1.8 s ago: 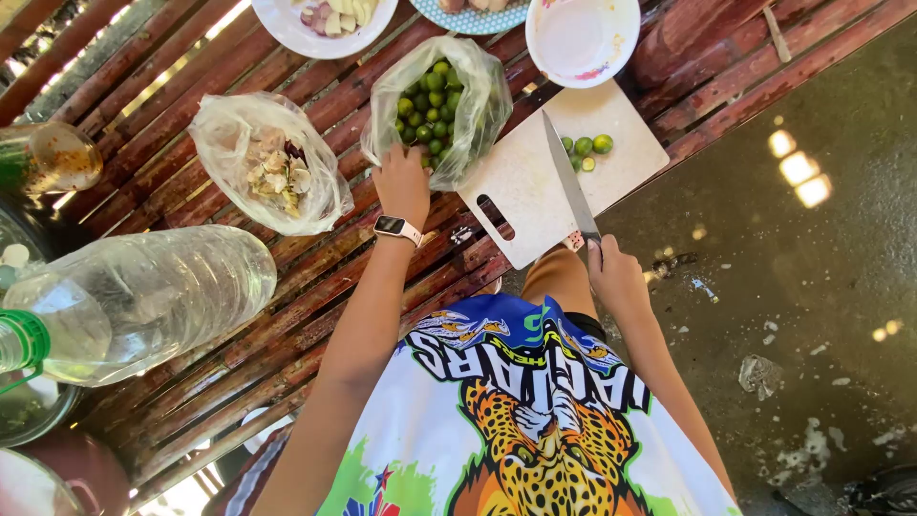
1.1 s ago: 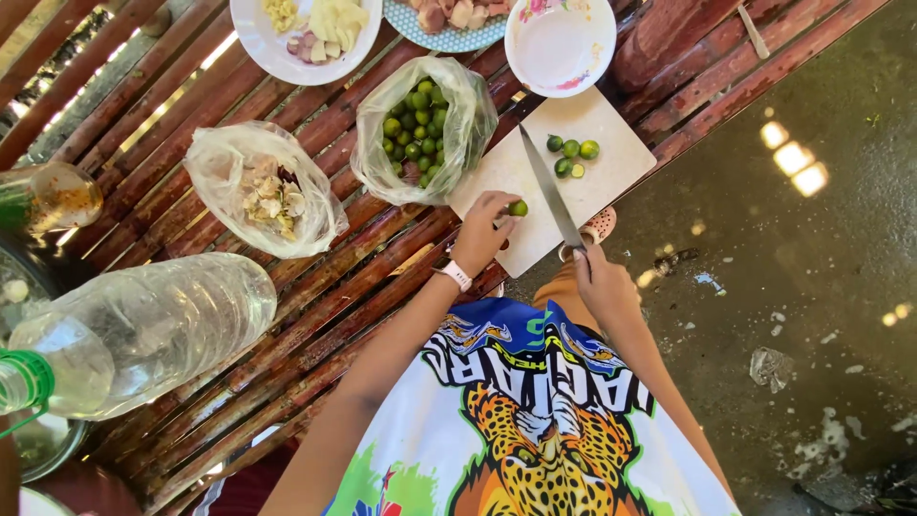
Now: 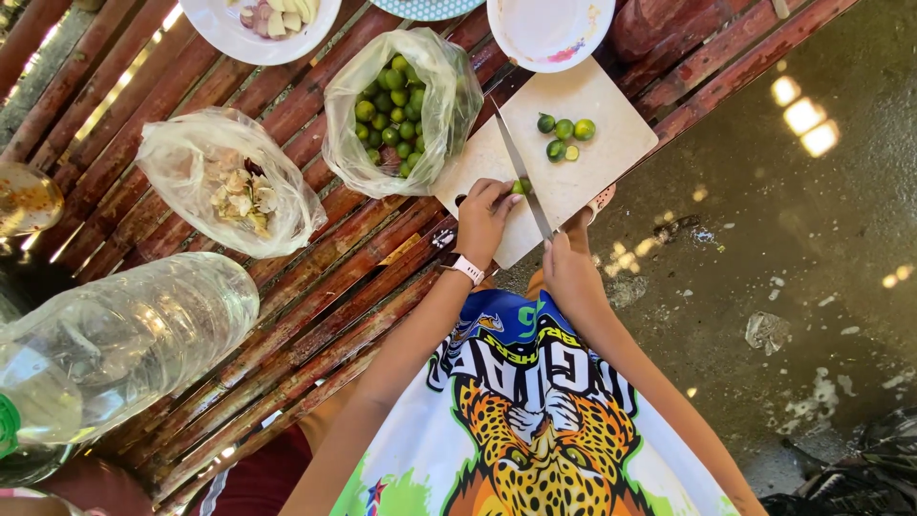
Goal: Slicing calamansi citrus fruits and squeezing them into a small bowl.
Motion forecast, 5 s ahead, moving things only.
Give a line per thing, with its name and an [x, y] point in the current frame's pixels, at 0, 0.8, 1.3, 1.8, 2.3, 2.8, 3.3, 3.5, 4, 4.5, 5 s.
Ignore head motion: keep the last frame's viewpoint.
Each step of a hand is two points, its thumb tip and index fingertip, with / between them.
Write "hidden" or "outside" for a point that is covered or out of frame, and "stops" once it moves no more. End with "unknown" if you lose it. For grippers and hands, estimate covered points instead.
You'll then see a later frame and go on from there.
kitchen knife with dark handle: [524, 179] [517, 167] [547, 167] [571, 163] [561, 178] [542, 185] [534, 189] [529, 182] [520, 178] [517, 163] [537, 158]
light green calamansi: [520, 186] [520, 190] [521, 159] [518, 147] stops
left hand: [518, 198]/[513, 183] [518, 198]/[510, 186] [522, 170]/[518, 151] [438, 165]/[438, 147] [422, 126]/[406, 100] [514, 195]/[510, 175] [521, 192]/[510, 184] [522, 192]/[510, 184] [519, 192]/[509, 181] [505, 192]/[494, 185] [501, 186]/[482, 177]
right hand: [544, 246]/[556, 253] [536, 228]/[547, 234] [574, 236]/[588, 243] [591, 240]/[604, 250] [580, 250]/[593, 259] [566, 251]/[579, 258] [556, 256]/[568, 264] [548, 245]/[560, 253] [542, 238]/[552, 242] [546, 227]/[559, 229] [568, 224]/[584, 229]

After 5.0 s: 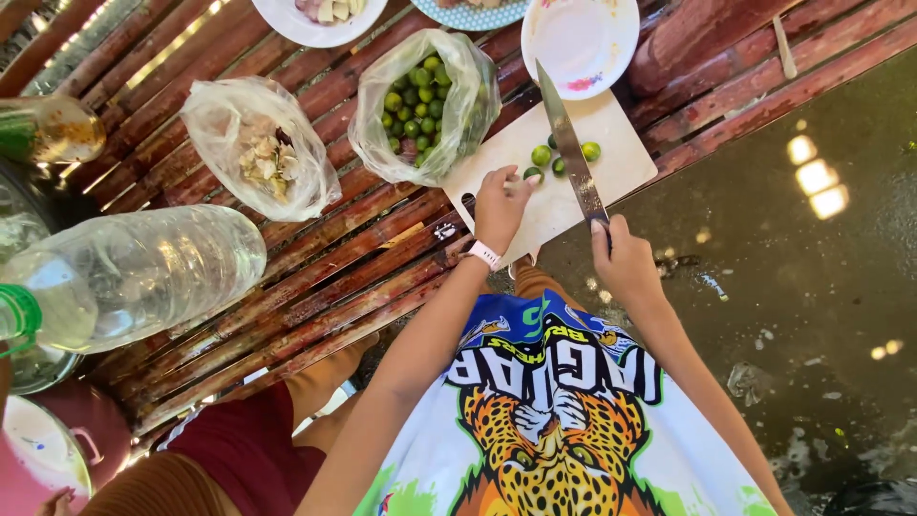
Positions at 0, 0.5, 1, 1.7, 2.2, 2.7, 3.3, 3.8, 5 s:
kitchen knife with dark handle: [576, 158] [582, 169] [553, 194] [547, 196] [544, 190] [541, 195] [545, 195] [539, 175] [584, 164]
green calamansi: [532, 175] [553, 160] stops
green calamansi: hidden hidden [480, 158] [520, 185] [529, 180] [529, 179] [536, 180] [536, 180] [557, 127]
left hand: [534, 180]/[517, 168] [462, 68]/[475, 45] [495, 169]/[497, 147] [529, 190]/[511, 183] [528, 189]/[519, 182] [532, 187]/[524, 181] [535, 187]/[528, 180] [535, 190]/[527, 182] [529, 148]/[536, 128]
right hand: [594, 227]/[609, 236] [596, 240]/[608, 254] [576, 252]/[587, 259] [567, 253]/[577, 261] [565, 254]/[576, 261] [558, 258]/[569, 261] [559, 269]/[571, 275] [547, 239]/[558, 243] [593, 231]/[604, 244]

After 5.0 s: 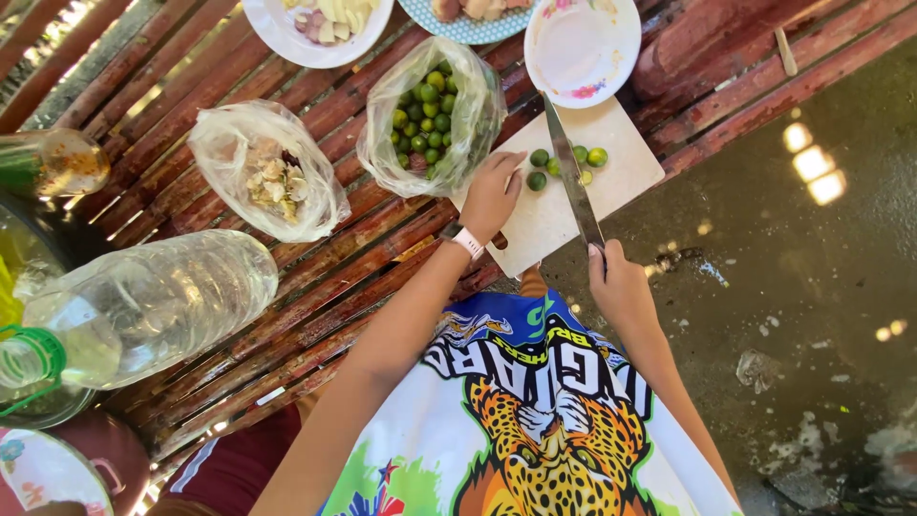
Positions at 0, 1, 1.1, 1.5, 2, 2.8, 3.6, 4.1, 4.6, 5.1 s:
kitchen knife with dark handle: [575, 183] [545, 214] [546, 214] [549, 223] [544, 214] [541, 213] [532, 201] [532, 204] [530, 198] [536, 196]
green calamansi: hidden [490, 185] [496, 186] [508, 200] [524, 206] [527, 200] [527, 203] [527, 205] [530, 207] [535, 207]
left hand: [518, 172]/[523, 152] [473, 186]/[492, 178] [475, 186]/[496, 183] [507, 209]/[506, 186] [523, 214]/[516, 203] [526, 211]/[519, 201] [523, 213]/[520, 203] [523, 214]/[520, 203] [525, 215]/[523, 205] [530, 212]/[524, 203]
right hand: [591, 249]/[603, 260] [579, 273]/[591, 281] [580, 273]/[592, 282] [581, 279]/[594, 288] [570, 275]/[582, 281] [566, 281]/[579, 287] [554, 264]/[565, 267] [549, 264]/[560, 269] [546, 260]/[556, 263] [559, 254]/[569, 257]

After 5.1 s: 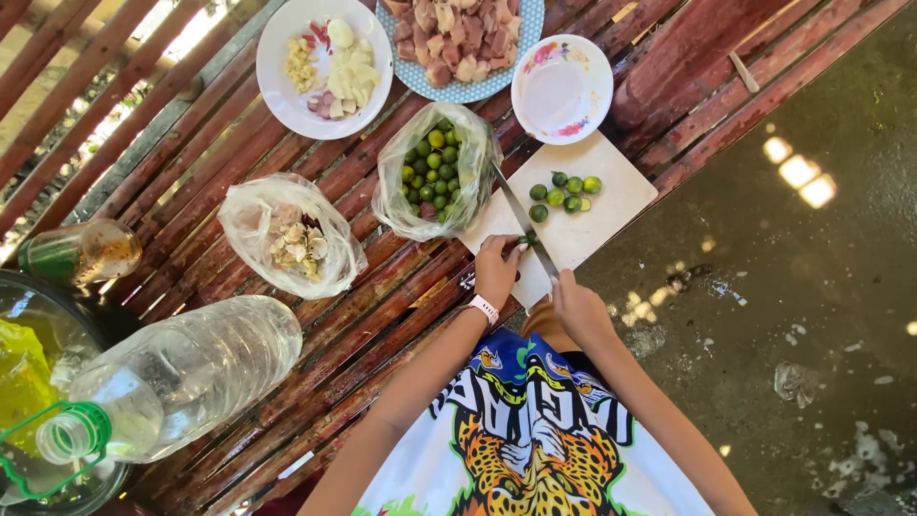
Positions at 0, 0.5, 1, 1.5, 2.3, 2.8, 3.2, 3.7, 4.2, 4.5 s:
kitchen knife with dark handle: [527, 229] [557, 233] [562, 238] [553, 237] [555, 244] [558, 235] [536, 240] [530, 241] [517, 248] [517, 245]
green calamansi: hidden hidden hidden hidden hidden [472, 194] [506, 239] [499, 237] [503, 237] [506, 236]
left hand: [523, 245]/[517, 236] [527, 231]/[513, 231] [422, 191]/[420, 182] [430, 174]/[440, 158] [439, 172]/[431, 154] [478, 210]/[474, 188] [508, 244]/[500, 228] [501, 242]/[499, 235] [505, 239]/[498, 242] [508, 241]/[498, 244]
right hand: [553, 282]/[564, 285] [575, 297]/[587, 307] [582, 301]/[593, 309] [576, 300]/[587, 308] [576, 307]/[583, 316] [575, 302]/[585, 311] [560, 299]/[570, 307] [557, 303]/[567, 311] [548, 304]/[560, 308] [545, 304]/[555, 306]

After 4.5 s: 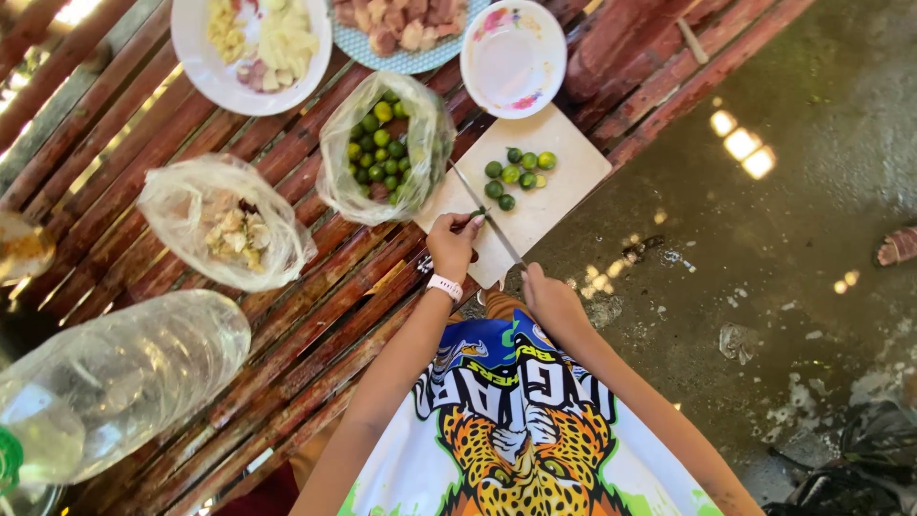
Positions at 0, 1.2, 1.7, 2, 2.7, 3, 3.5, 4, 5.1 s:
kitchen knife with dark handle: [491, 222] [489, 216] [489, 215] [484, 202] [525, 190] [521, 201] [505, 218] [507, 217] [518, 208]
green calamansi: [480, 214] [481, 215] [482, 213] [482, 215] [485, 194] [486, 184] [486, 184] [486, 184] hidden
left hand: [482, 219]/[472, 223] [483, 219]/[472, 220] [483, 220]/[472, 218] [483, 219]/[471, 218] [479, 202]/[469, 192] [387, 164]/[385, 144] [393, 141]/[395, 134] [396, 150]/[385, 132] [458, 219]/[454, 208]
right hand: [524, 280]/[534, 282] [519, 273]/[530, 275] [507, 268]/[519, 270] [503, 255]/[515, 262] [543, 251]/[556, 259] [542, 261]/[554, 270] [538, 271]/[551, 276] [543, 265]/[554, 272] [561, 247]/[574, 251]

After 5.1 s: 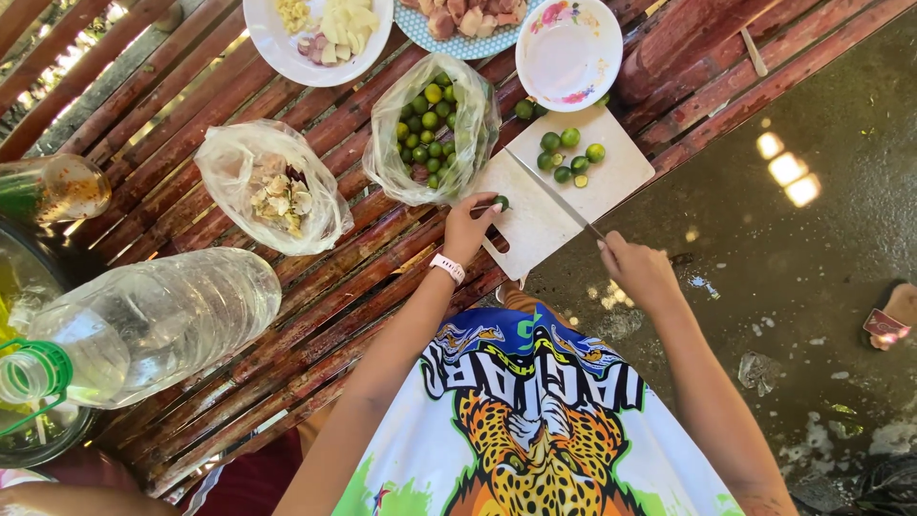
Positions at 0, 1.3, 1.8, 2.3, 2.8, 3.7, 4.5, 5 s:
kitchen knife with dark handle: [562, 202] [524, 186] [524, 175] [582, 175] [550, 228] [568, 214] [555, 222] [552, 225]
green calamansi: [500, 202] [522, 190] [526, 191] [546, 140] [521, 109] stops
green calamansi: hidden hidden hidden hidden hidden [483, 139] [530, 190] [531, 188]
left hand: [499, 208]/[496, 197] [522, 195]/[514, 196] [523, 195]/[514, 195] [540, 150]/[537, 136] [440, 167]/[450, 145] [493, 154]/[493, 126] [532, 196]/[523, 187] [530, 192]/[524, 183]
right hand: [601, 247]/[614, 251] [545, 250]/[553, 252] [539, 235]/[547, 241] [589, 243]/[597, 255] [584, 279]/[593, 287] [591, 271]/[597, 282] [580, 285]/[590, 292] [575, 289]/[584, 297]

